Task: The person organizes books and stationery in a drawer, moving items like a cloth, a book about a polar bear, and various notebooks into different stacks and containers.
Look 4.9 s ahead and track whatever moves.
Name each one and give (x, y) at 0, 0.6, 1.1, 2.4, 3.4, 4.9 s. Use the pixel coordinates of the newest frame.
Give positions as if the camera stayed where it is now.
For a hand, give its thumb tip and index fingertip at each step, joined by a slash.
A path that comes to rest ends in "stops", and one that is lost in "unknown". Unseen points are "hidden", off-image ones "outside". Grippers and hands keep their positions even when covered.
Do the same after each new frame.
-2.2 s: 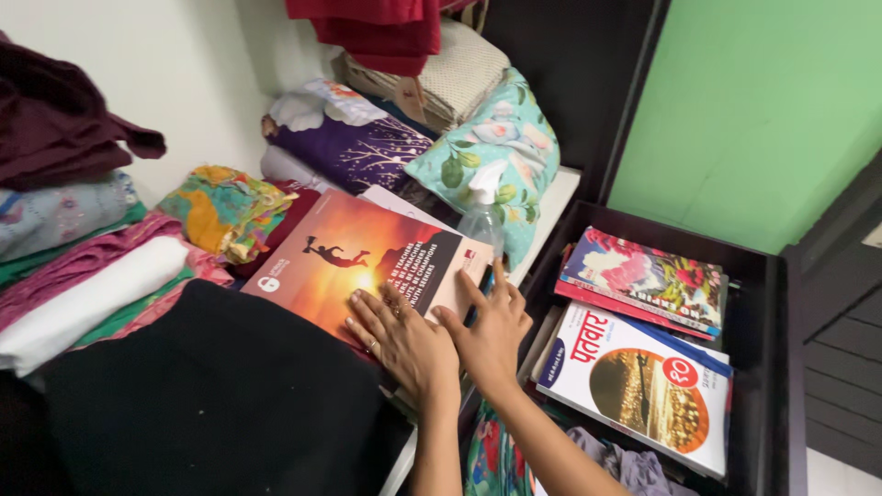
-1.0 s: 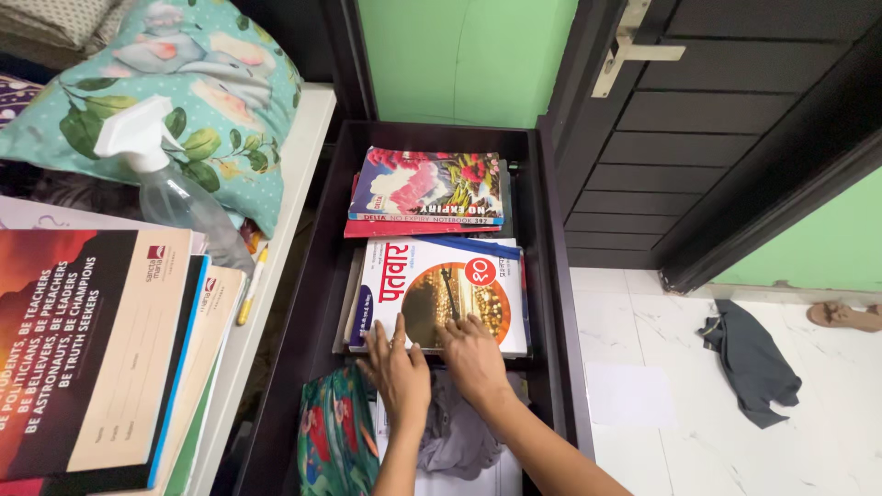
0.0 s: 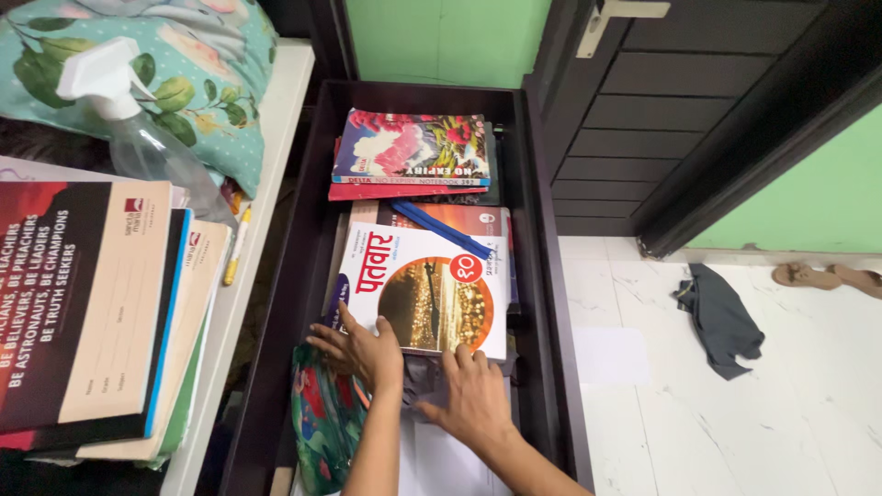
white Hindi textbook: (420, 292) (424, 289) (419, 292) (432, 272) (424, 286) (432, 284)
grey cloth: (425, 386) (449, 362) (437, 307) (395, 298) (459, 315) (415, 292)
left hand: (382, 319)/(338, 304) (360, 330)/(328, 308) (366, 318)/(343, 291) (363, 309)/(332, 272) (361, 311)/(335, 259) (404, 318)/(361, 269)
right hand: (422, 412)/(449, 365) (468, 341)/(475, 316) (429, 298)/(467, 243) (368, 301)/(369, 276) (447, 298)/(473, 266) (387, 280)/(385, 249)

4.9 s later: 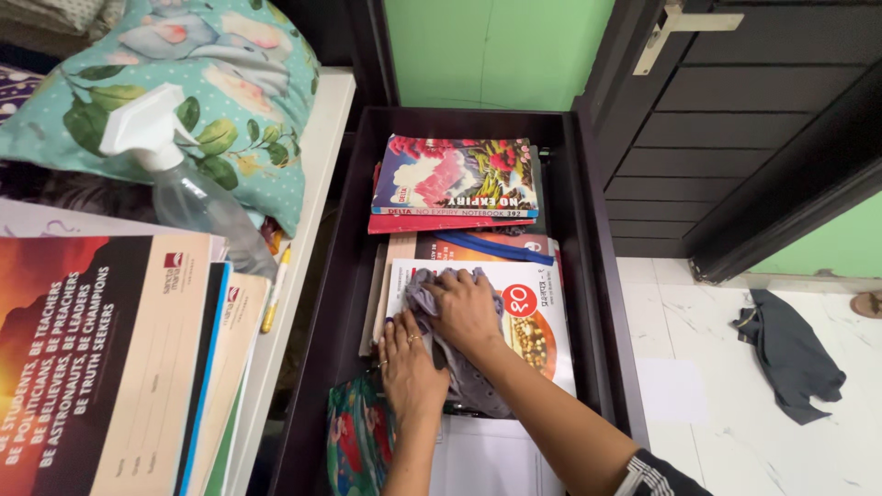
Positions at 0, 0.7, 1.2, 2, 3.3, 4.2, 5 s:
white Hindi textbook: (478, 327) (472, 327) (471, 324) (479, 325) (442, 349) (380, 309) (19, 329)
grey cloth: (462, 338) (538, 394) (472, 440) outside stops
left hand: (445, 360)/(401, 307) (464, 365)/(420, 305) (418, 342)/(397, 308) (433, 385)/(417, 347) (424, 377)/(388, 334) (320, 375)/(243, 306) outside
right hand: (428, 318)/(426, 285) (506, 364)/(523, 323) (427, 420)/(427, 393) (472, 434)/(490, 387) (481, 318)/(485, 285) (469, 289)/(454, 252) (85, 251)/outside

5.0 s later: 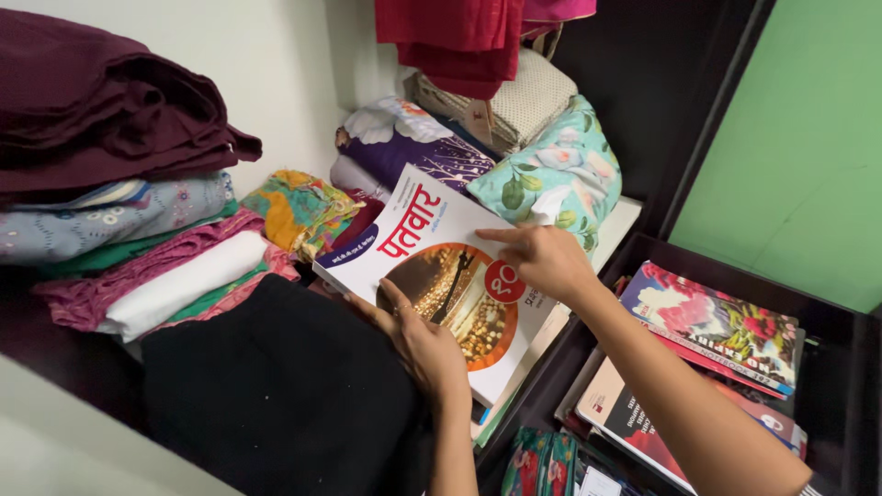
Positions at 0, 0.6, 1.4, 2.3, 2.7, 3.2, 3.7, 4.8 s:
white Hindi textbook: (434, 280) (423, 302) (431, 303) (500, 341) stops
grey cloth: outside outside outside outside outside outside outside (727, 472)
sunset cover notebook: (661, 427) (661, 427) (661, 427) (661, 427) (661, 427) (661, 427) (700, 428) (684, 455)
left hand: (415, 321)/(379, 277) (446, 319)/(409, 288) (524, 337)/(475, 294) (582, 348)/(547, 303) (652, 425)/(651, 384) (647, 459)/(645, 421) (615, 414)/(592, 376) (590, 430)/(582, 397)
right hand: (509, 257)/(481, 230) (482, 276)/(459, 254) (528, 340)/(542, 307) (572, 349)/(589, 321) (650, 426)/(666, 398) (650, 493)/(678, 450) outside/(663, 454) (651, 465)/(670, 429)

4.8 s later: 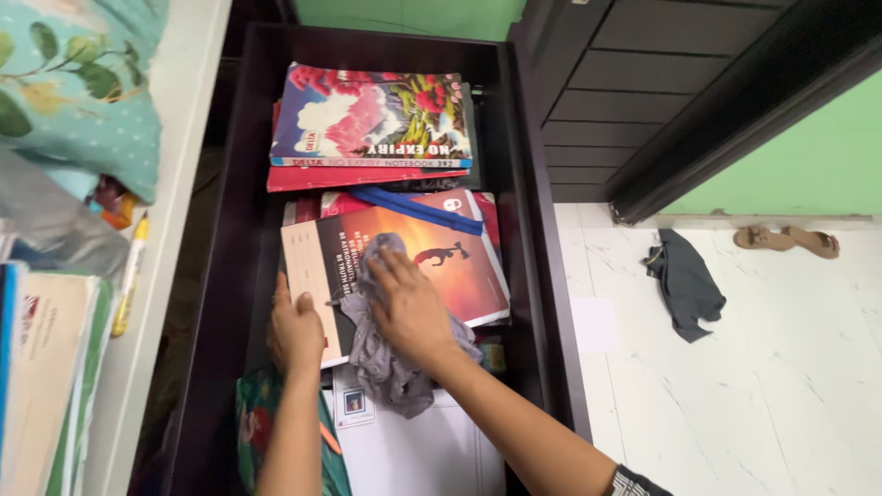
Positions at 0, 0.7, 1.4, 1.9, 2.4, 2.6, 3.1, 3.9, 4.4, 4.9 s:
grey cloth: (397, 338) (368, 311) (413, 295) (433, 329) (417, 385) (400, 376) (399, 308) (420, 362) (448, 341) (424, 377)
sunset cover notebook: (395, 273) (400, 267) (392, 270) (390, 276) (395, 270) (394, 266) (389, 268) (401, 267) (394, 275) (386, 297)
left hand: (311, 298)/(286, 267) (310, 298)/(285, 272) (328, 300)/(322, 254) (351, 282)/(322, 252) (350, 283)/(308, 251) (345, 289)/(306, 256) (337, 312)/(293, 264) (344, 290)/(307, 253) (387, 302)/(357, 257) (380, 334)/(357, 277)
right hand: (372, 304)/(374, 255) (361, 266)/(340, 224) (421, 242)/(403, 212) (458, 282)/(457, 245) (362, 337)/(343, 307) (407, 338)/(375, 309) (369, 250)/(344, 223) (350, 334)/(342, 315) (478, 297)/(466, 264) (423, 333)/(402, 308)

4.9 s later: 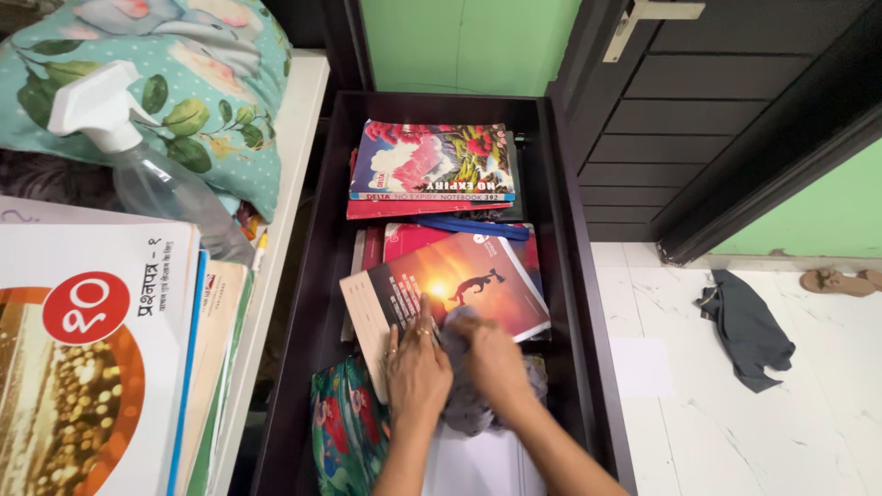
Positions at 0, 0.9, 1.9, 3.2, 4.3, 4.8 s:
grey cloth: (475, 379) (465, 328) (495, 404) (496, 455) stops
sunset cover notebook: (444, 306) (428, 325) (427, 313) (416, 326) (475, 262) (221, 191)
left hand: (436, 345)/(418, 292) (430, 337)/(399, 286) (408, 325)/(399, 289) (440, 321)/(421, 283) (423, 288)/(392, 241) (150, 332)/outside
right hand: (473, 346)/(455, 324) (426, 275)/(414, 256) (414, 400)/(404, 375) (459, 351)/(480, 322) (547, 267)/(547, 214) (341, 230)/(312, 151)

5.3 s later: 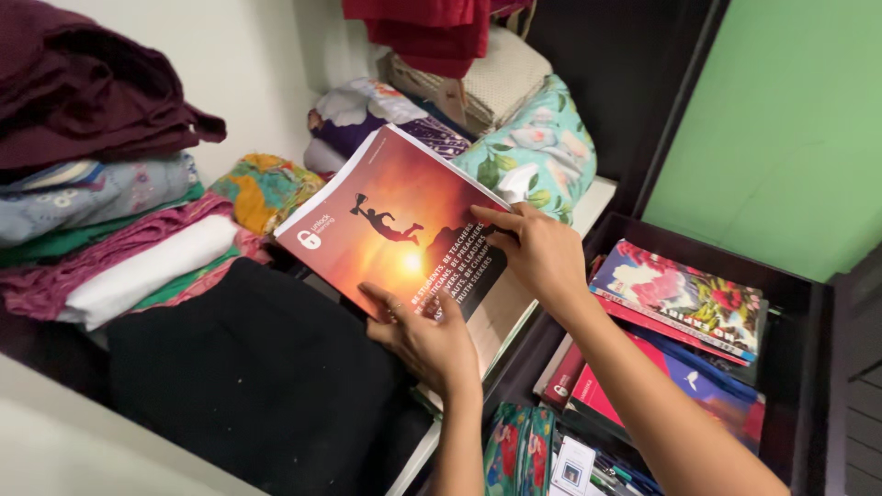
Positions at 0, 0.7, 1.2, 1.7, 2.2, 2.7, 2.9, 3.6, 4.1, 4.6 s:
sunset cover notebook: (411, 248) (402, 275) (405, 282) (373, 290) stops
small white ID card: (572, 467) (572, 467) (572, 467) (572, 467) (572, 467) (585, 478) (591, 476) (583, 491) outside outside
left hand: (440, 291)/(357, 283) (472, 300)/(402, 282) (481, 303)/(417, 278) (552, 352)/(563, 300) (583, 457)/(594, 434) (576, 493)/(583, 458) outside/(592, 461) outside outside/(600, 469) (574, 486)/(577, 459)
right hand: (491, 239)/(477, 205) (470, 260)/(459, 238) (479, 278)/(458, 254) (543, 334)/(547, 302) (639, 495)/(644, 470) outside outside outside (635, 484)/(640, 476) (632, 474)/(637, 480)

